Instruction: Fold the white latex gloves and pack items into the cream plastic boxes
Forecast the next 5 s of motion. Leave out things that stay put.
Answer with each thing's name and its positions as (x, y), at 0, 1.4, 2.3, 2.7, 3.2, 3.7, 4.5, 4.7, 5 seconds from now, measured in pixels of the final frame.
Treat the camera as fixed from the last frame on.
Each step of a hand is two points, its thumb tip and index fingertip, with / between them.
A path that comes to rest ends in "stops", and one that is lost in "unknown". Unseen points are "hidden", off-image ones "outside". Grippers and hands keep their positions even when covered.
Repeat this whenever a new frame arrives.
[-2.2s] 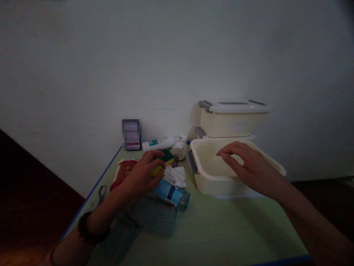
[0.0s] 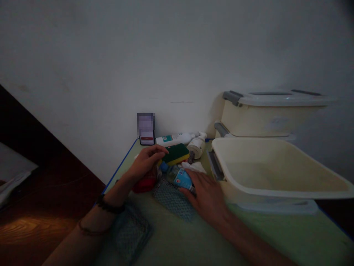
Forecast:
clear bottle with blue label: (184, 180) (180, 172) (177, 178) (180, 177) (182, 179) (180, 178) (182, 176) stops
left hand: (164, 154)/(167, 154) (161, 153)/(169, 148) (165, 154)/(171, 150) (165, 154)/(171, 152) (165, 154)/(166, 158) (165, 154)/(169, 156) (174, 169)/(180, 158) stops
right hand: (182, 188)/(185, 170) (196, 174)/(182, 179) (179, 192)/(176, 186) (178, 193)/(179, 180) (190, 182)/(181, 180) (183, 191)/(181, 178) (178, 195)/(188, 174) (178, 195)/(188, 176) (177, 197)/(185, 175)

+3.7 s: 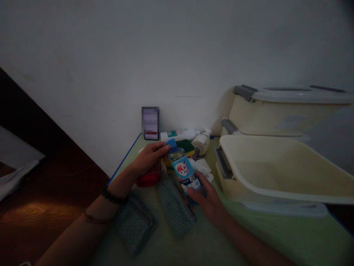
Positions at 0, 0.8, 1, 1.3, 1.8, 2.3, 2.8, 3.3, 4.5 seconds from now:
left hand: (170, 148)/(174, 151) (180, 164)/(186, 153) (179, 164)/(184, 154) (178, 163)/(184, 155) (177, 158)/(178, 152) (178, 161)/(180, 150) (178, 162)/(181, 154) (178, 161)/(177, 158) (178, 160)/(180, 154)
right hand: (188, 187)/(186, 173) (183, 190)/(193, 170) (182, 190)/(193, 172) (182, 192)/(190, 171) (189, 185)/(188, 172) (184, 193)/(182, 175) (186, 192)/(183, 176) (185, 185)/(182, 184) (187, 185)/(182, 182)

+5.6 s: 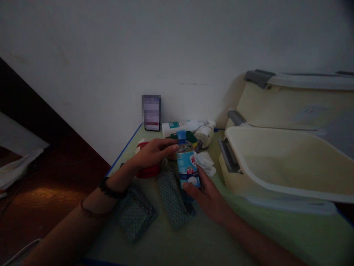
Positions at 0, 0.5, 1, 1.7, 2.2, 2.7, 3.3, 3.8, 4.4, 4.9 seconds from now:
clear bottle with blue label: (188, 168) (188, 169) (187, 163) (187, 168) (188, 170) (188, 172) (187, 172) (188, 173) (192, 178) (191, 178)
left hand: (180, 148)/(185, 146) (178, 152)/(185, 143) (178, 145)/(185, 139) (179, 146)/(186, 143) (180, 150)/(186, 148) (179, 152)/(185, 149) (178, 153)/(184, 151) (179, 155)/(184, 151) (168, 136)/(164, 144) (169, 136)/(164, 144)
right hand: (184, 183)/(184, 161) (184, 191)/(182, 175) (192, 185)/(183, 173) (184, 197)/(182, 169) (187, 195)/(182, 173) (187, 199)/(181, 172) (186, 196)/(181, 177) (186, 191)/(182, 176) (188, 189)/(193, 160) (194, 182)/(188, 176)

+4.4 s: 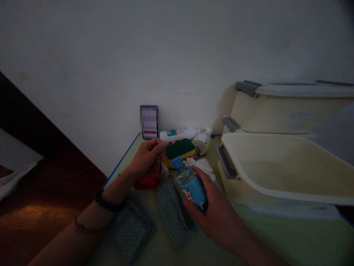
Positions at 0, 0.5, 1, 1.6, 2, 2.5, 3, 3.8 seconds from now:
clear bottle with blue label: (191, 187) (190, 186) (192, 179) stops
red bag roll with gold-printed wrapper: (149, 174) (149, 174) (148, 170) (149, 175) (151, 172) (150, 170) (152, 163) (170, 136)
left hand: (166, 144)/(162, 153) (167, 144)/(162, 153) (162, 151)/(159, 147) (160, 154)/(157, 150) (159, 151)/(158, 147) (162, 159)/(151, 150) (158, 169)/(155, 135) (171, 139)/(177, 114)
right hand: (188, 199)/(192, 167) (194, 191)/(187, 184) (192, 194)/(185, 190) (197, 188)/(186, 184) (196, 189)/(186, 186) (195, 189)/(185, 186) (195, 189)/(185, 187) (181, 182)/(184, 168)

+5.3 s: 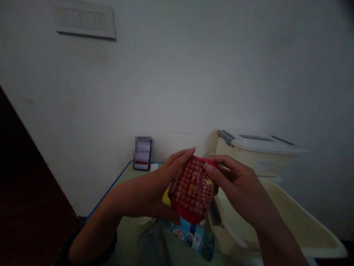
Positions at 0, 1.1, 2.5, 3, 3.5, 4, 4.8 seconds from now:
red bag roll with gold-printed wrapper: (194, 188) (203, 173) (200, 167) (197, 168) (196, 167) (195, 170) (208, 156)
left hand: (184, 225)/(194, 150) (197, 212)/(193, 149) (198, 199)/(192, 144) (201, 193)/(196, 145) (193, 199)/(190, 141) (176, 182)/(185, 144) (199, 182)/(190, 147)
right hand: (204, 166)/(202, 165) (209, 183)/(205, 149) (210, 180)/(205, 147) (204, 185)/(203, 146) (204, 189)/(203, 145) (202, 185)/(200, 147) (238, 148)/(218, 137)

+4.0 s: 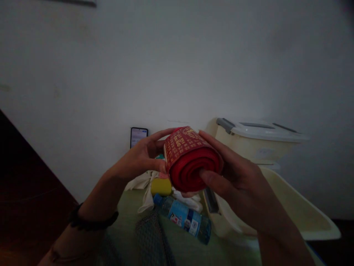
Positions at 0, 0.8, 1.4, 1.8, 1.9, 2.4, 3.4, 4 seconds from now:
red bag roll with gold-printed wrapper: (191, 158) (207, 142) (213, 147) (215, 146) (214, 147) (180, 144) (187, 149) (189, 148)
left hand: (170, 172)/(181, 131) (196, 171)/(185, 132) (194, 167)/(202, 148) (192, 185)/(196, 153) (191, 185)/(196, 152) (165, 136)/(177, 139) (175, 143)/(184, 138) (183, 139)/(179, 132)
right hand: (199, 174)/(197, 133) (240, 132)/(218, 122) (245, 130)/(221, 125) (238, 131)/(226, 130) (235, 134)/(227, 130) (185, 170)/(196, 126) (188, 173)/(198, 131) (187, 167)/(200, 130)

